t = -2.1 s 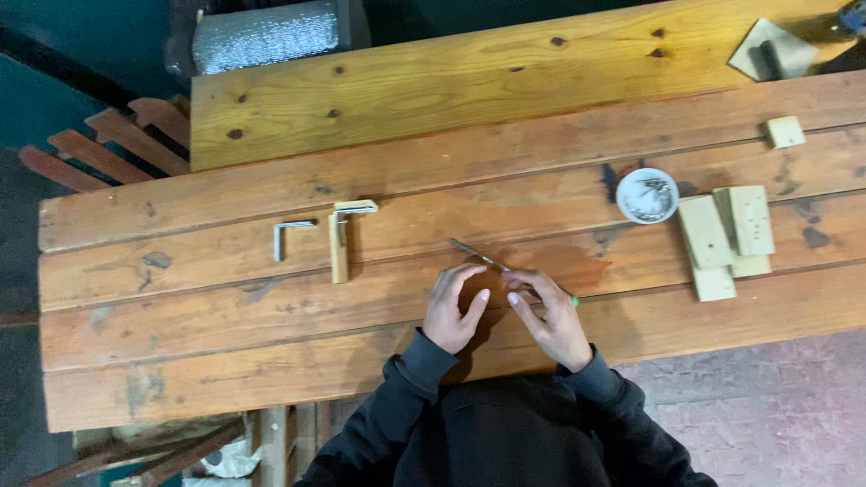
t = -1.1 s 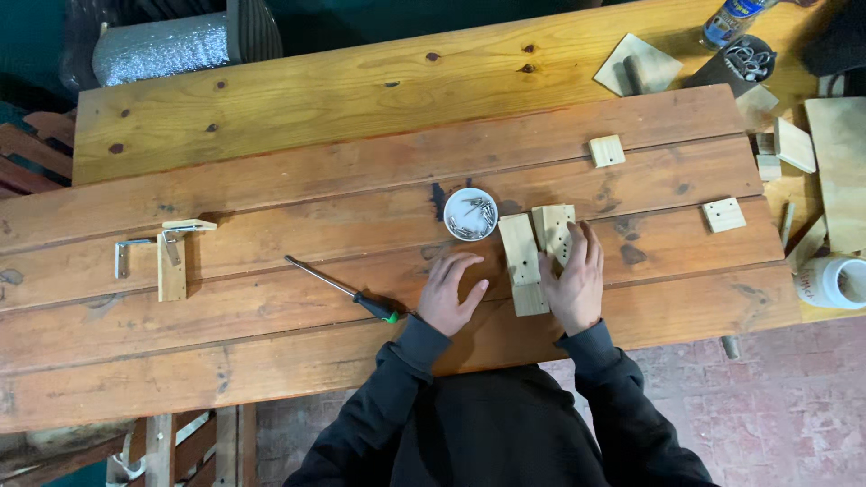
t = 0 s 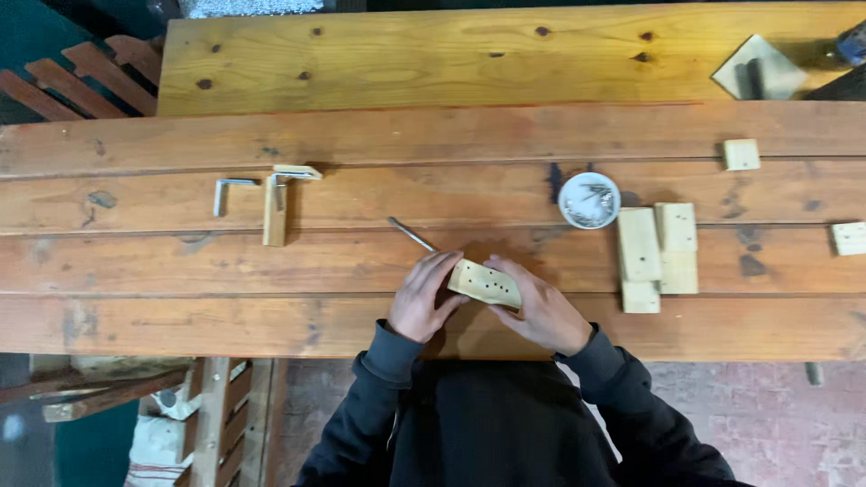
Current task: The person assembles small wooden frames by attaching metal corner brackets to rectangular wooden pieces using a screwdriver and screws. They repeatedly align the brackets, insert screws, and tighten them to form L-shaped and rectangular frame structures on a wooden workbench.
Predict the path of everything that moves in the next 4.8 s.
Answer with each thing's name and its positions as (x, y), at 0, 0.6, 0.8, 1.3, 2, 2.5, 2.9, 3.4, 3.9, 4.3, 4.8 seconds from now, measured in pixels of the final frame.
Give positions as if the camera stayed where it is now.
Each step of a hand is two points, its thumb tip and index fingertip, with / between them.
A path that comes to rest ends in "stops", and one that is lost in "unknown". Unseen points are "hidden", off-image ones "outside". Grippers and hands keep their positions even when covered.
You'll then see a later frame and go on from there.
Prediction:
wooden block with several drilled holes: (486, 284) (392, 278) (396, 276) (408, 272) (409, 268) (405, 267) (409, 270) (408, 271) (403, 271) stops
left hand: (471, 299)/(463, 254) (382, 297)/(369, 261) (382, 290)/(370, 257) (393, 289)/(382, 254) (376, 257)/(378, 282) (370, 274)/(371, 247) (385, 285)/(385, 248) (386, 290)/(384, 254) (389, 282)/(383, 250) (317, 267)/(315, 252) (234, 211)/(208, 217)
right hand: (491, 307)/(491, 255) (395, 293)/(389, 253) (400, 289)/(397, 251) (423, 286)/(421, 247) (441, 256)/(434, 252) (423, 279)/(419, 260) (426, 286)/(418, 252) (422, 286)/(410, 252) (425, 282)/(419, 250) (365, 249)/(357, 231) (255, 184)/(265, 174)

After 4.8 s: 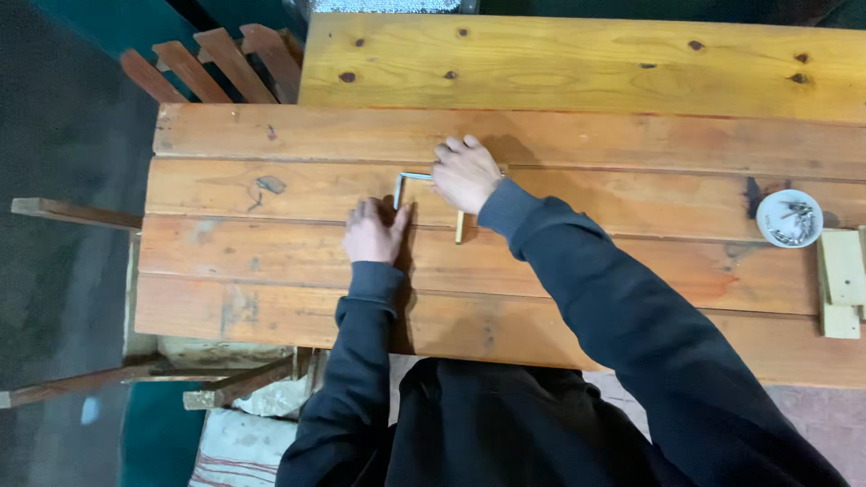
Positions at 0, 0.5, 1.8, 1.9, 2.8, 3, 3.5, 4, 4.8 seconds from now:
metal corner bracket: (409, 176) (408, 178) (587, 267) (584, 269) (583, 270) (581, 270) (579, 270) stops
left hand: (407, 209)/(381, 213) (397, 214)/(386, 214) (568, 274)/(573, 262) (567, 276)/(571, 262) (568, 275)/(571, 259) (566, 277)/(569, 261) (563, 274)/(568, 258) (564, 275)/(570, 256) (683, 298)/(687, 276)
right hand: (431, 183)/(440, 174) (442, 169)/(449, 175) (607, 277)/(600, 265) (602, 282)/(599, 266) (602, 276)/(595, 263) (601, 277)/(594, 264) (601, 275)/(597, 263) (604, 279)/(601, 264) (684, 274)/(686, 266)

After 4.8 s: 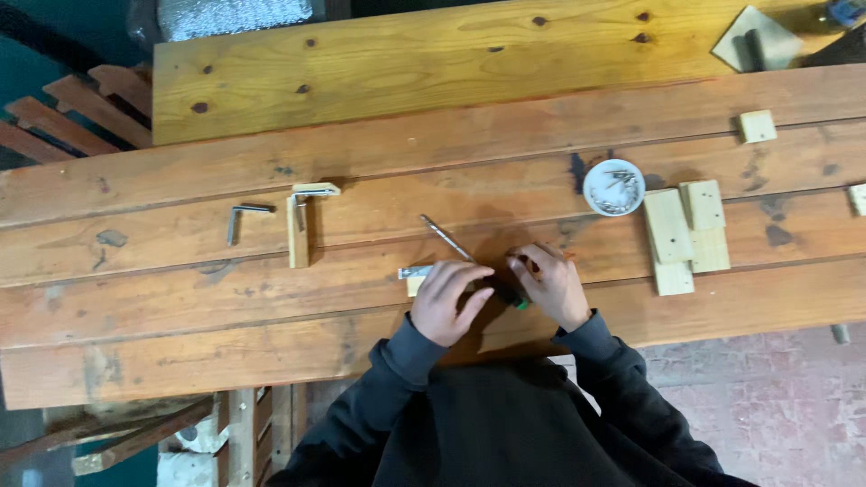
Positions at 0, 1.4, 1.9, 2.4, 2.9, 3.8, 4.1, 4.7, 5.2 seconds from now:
small metal screw: hidden (597, 202) (491, 263) (416, 273) stops
left hand: (491, 289)/(491, 267) (551, 251)/(551, 243) (468, 304)/(462, 306) (404, 291)/(388, 274) (414, 281)/(407, 258) (421, 278)/(415, 263) stops
right hand: (509, 260)/(510, 252) (586, 207)/(590, 202) (490, 265)/(487, 257) (421, 277)/(415, 269) (421, 272)/(416, 265) (424, 273)/(419, 265) (424, 272)/(420, 268) (423, 273)/(421, 265) (426, 275)/(428, 264)

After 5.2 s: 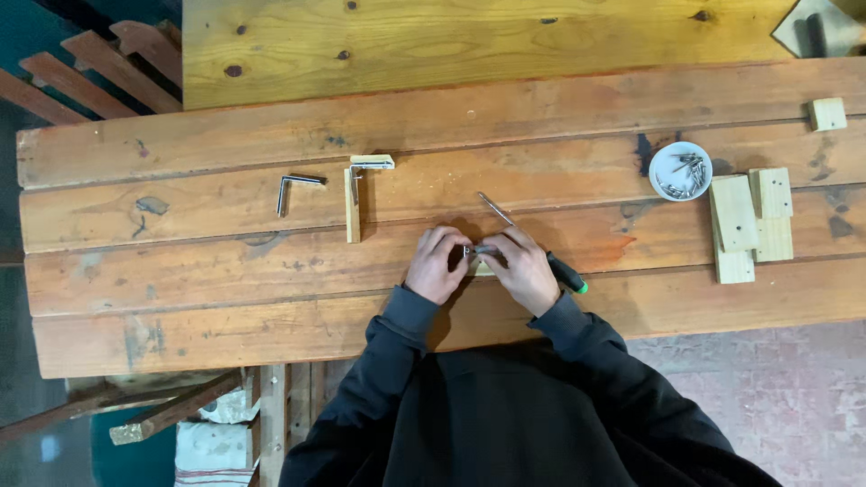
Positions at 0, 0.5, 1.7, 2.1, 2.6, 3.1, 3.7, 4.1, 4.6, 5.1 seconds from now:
screwdriver with black and green handle: (513, 226) (513, 226) (532, 241) (599, 223) (535, 234) (522, 237) (486, 249) stops
right hand: (482, 255)/(484, 245) (481, 253)/(483, 244) (533, 249)/(558, 233) (599, 225)/(603, 218) (554, 224)/(544, 225) (536, 235)/(539, 238) (504, 242)/(508, 248) (510, 250)/(508, 249) (536, 241)/(491, 237) (531, 253)/(494, 240)

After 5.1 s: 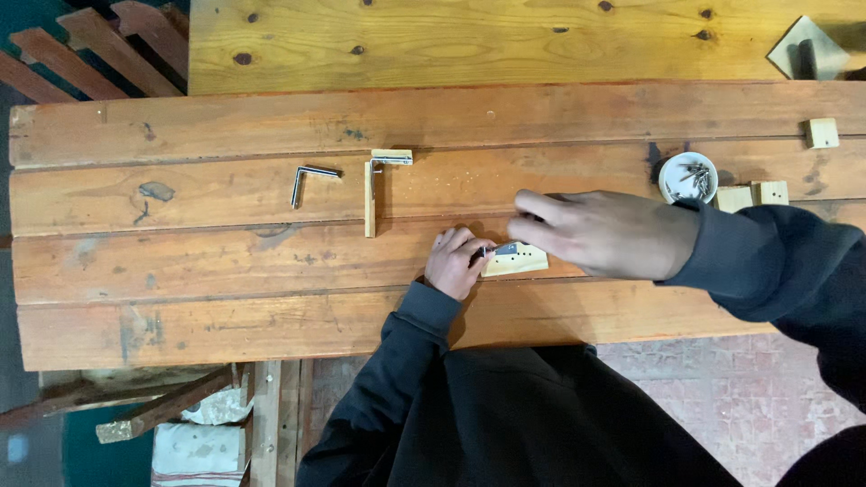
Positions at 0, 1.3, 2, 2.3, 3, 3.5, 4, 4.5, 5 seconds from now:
right hand: (563, 249)/(528, 234) (533, 238)/(542, 222) (560, 233)/(526, 219) (533, 241)/(532, 216) (539, 250)/(517, 235) (560, 247)/(516, 239) (513, 243)/(505, 227) (502, 246)/(501, 229) (572, 259)/(518, 238)

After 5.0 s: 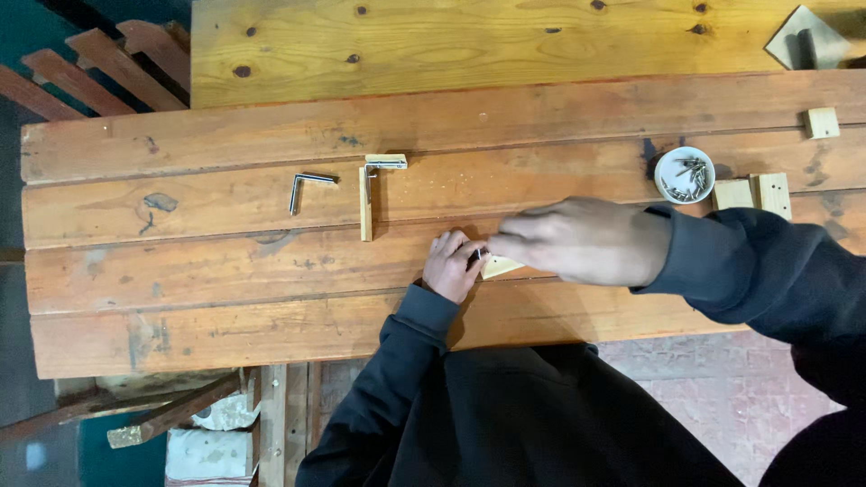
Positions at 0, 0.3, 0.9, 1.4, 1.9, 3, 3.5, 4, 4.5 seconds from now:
left hand: (489, 255)/(485, 246) (486, 256)/(478, 251) (487, 255)/(481, 250) (500, 273)/(485, 250) (492, 278)/(482, 239) stops
right hand: (562, 259)/(506, 239) (543, 264)/(515, 251) (551, 265)/(506, 243) (507, 271)/(517, 241) (527, 252)/(510, 241) (542, 226)/(530, 226) (545, 240)/(508, 246) (504, 238)/(502, 224) (520, 244)/(534, 239)

